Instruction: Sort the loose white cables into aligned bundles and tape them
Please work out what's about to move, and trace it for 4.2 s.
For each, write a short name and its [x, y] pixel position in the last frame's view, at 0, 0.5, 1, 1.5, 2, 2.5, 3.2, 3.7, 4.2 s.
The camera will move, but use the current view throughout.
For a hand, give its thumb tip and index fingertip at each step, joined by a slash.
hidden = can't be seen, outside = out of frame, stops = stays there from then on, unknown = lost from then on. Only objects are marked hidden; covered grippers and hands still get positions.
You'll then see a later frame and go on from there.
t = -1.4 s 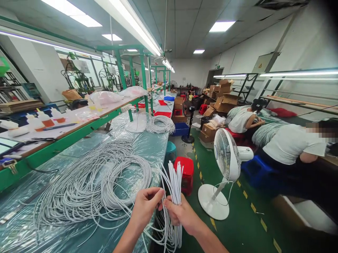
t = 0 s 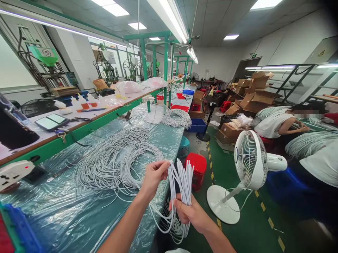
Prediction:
bundle of white cables: [184, 200] [184, 198] [182, 198] [183, 187] [187, 185] [187, 189] [187, 186] [192, 180] [199, 174]
left hand: [171, 162]/[170, 171] [177, 173]/[175, 183] [184, 172]/[177, 185] [183, 172]/[177, 183] [186, 170]/[181, 181] [185, 170]/[181, 180] [188, 172]/[181, 179] [204, 208]/[200, 202] unknown
right hand: [173, 199]/[171, 210] [174, 197]/[172, 206] [170, 194]/[173, 195] [174, 186]/[174, 199] [178, 181]/[178, 191] [177, 182]/[180, 190] [174, 182]/[179, 187] [183, 176]/[190, 187] [189, 176]/[189, 186]

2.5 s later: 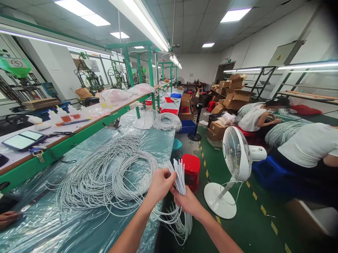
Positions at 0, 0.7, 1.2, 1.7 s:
bundle of white cables: [181, 191] [180, 188] [185, 182] [189, 174]
left hand: [177, 173]/[174, 183] [179, 174]/[174, 182] [198, 207]/[194, 202] unknown
right hand: [171, 186]/[174, 193] [168, 187]/[173, 190] [174, 179]/[183, 189] [179, 178]/[181, 188]

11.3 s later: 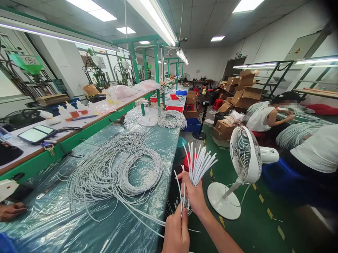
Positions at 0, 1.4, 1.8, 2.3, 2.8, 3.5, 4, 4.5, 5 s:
bundle of white cables: [192, 181] [185, 191] [189, 187] [190, 185] [186, 190] [184, 190] [182, 195] [176, 198] [180, 197]
left hand: [185, 209]/[190, 215] [177, 191]/[182, 185] [173, 194]/[180, 197] [164, 195]/[172, 198] [174, 196]/[180, 206] [173, 169]/[182, 176] [179, 173]/[178, 189] [168, 185]/[173, 197] [173, 183]/[174, 201]
right hand: [182, 171]/[178, 179] [176, 180]/[177, 191] [180, 176]/[175, 185] [184, 173]/[186, 187] [176, 179]/[174, 185] [171, 187]/[174, 195] [172, 193]/[179, 200] [167, 197]/[171, 202] [168, 206]/[174, 206]

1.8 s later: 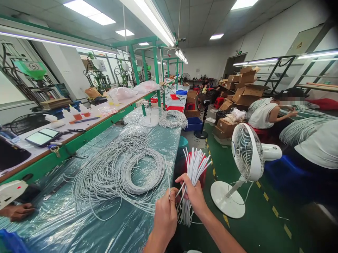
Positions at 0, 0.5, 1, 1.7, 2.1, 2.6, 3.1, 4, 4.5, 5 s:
bundle of white cables: [191, 185] [191, 182] [188, 187] [186, 187] [184, 192] [178, 196] [182, 194] hidden hidden hidden
left hand: [175, 191]/[182, 195] [167, 193]/[174, 196] [176, 193]/[182, 203] [175, 167]/[184, 174] [180, 171]/[180, 187] [170, 182]/[175, 194] [174, 181]/[177, 199] unknown
right hand: [182, 174]/[177, 184] [185, 171]/[188, 184] [178, 177]/[176, 183] [173, 185]/[176, 193] [174, 190]/[181, 197] [169, 194]/[173, 199] [170, 203]/[176, 204] unknown

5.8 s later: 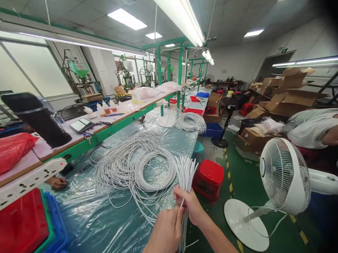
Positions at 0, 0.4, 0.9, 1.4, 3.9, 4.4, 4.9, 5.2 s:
bundle of white cables: [185, 193] [192, 186] [277, 193] hidden hidden hidden hidden [220, 212]
loose white cable strands: hidden hidden [161, 207] hidden [121, 249] [129, 233] [161, 224] [187, 247]
left hand: [182, 207]/[185, 220] [190, 223]/[185, 200] [276, 236]/[258, 234] unknown
right hand: [174, 184]/[177, 198] [183, 180]/[192, 193] [258, 178]/[278, 203] unknown

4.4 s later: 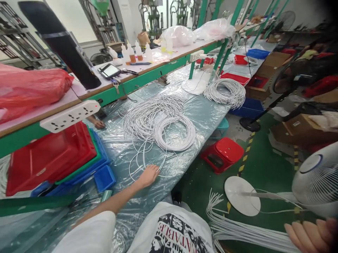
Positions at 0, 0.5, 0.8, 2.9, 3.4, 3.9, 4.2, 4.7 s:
bundle of white cables: hidden hidden [248, 189] [262, 189] [313, 224] [315, 228] [317, 230] [315, 225]
loose white cable strands: [148, 171] [175, 175] [199, 199] hidden hidden outside [269, 196] hidden
left hand: [159, 173]/[160, 171] [183, 177]/[185, 183] [202, 202]/[200, 210] [216, 158]/[203, 171] unknown

